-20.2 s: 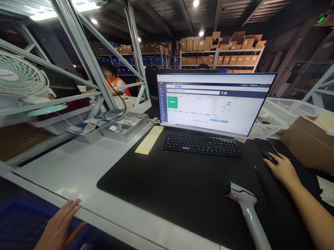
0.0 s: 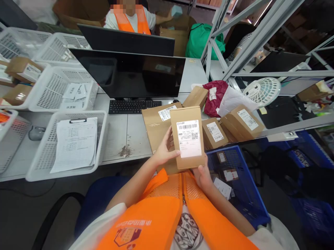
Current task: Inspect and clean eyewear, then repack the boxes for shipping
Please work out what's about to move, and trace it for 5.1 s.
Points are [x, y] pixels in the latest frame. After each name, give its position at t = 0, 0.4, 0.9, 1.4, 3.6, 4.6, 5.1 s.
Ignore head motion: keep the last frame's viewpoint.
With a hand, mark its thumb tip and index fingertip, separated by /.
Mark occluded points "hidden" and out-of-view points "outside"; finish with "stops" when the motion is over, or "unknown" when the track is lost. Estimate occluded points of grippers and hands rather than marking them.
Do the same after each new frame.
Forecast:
small cardboard box with white label: [188, 138] [207, 134] [217, 136] [218, 137] [204, 94] [206, 101] [206, 104]
large flat cardboard box: [163, 132] [163, 132] [163, 132] [172, 142] hidden [154, 137] [141, 138]
left hand: [181, 152]/[173, 124] [166, 142]/[166, 128] [146, 144]/[144, 141] [151, 146]/[148, 142] unknown

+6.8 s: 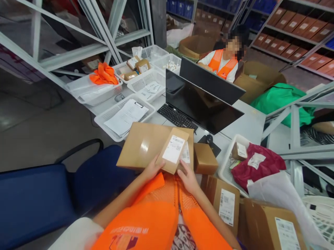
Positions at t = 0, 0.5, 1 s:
small cardboard box with white label: [173, 150] [147, 145] [155, 146]
large flat cardboard box: [154, 147] [162, 147] [168, 145]
left hand: [164, 161]/[162, 152] [139, 158]/[133, 149] [144, 158]/[138, 147]

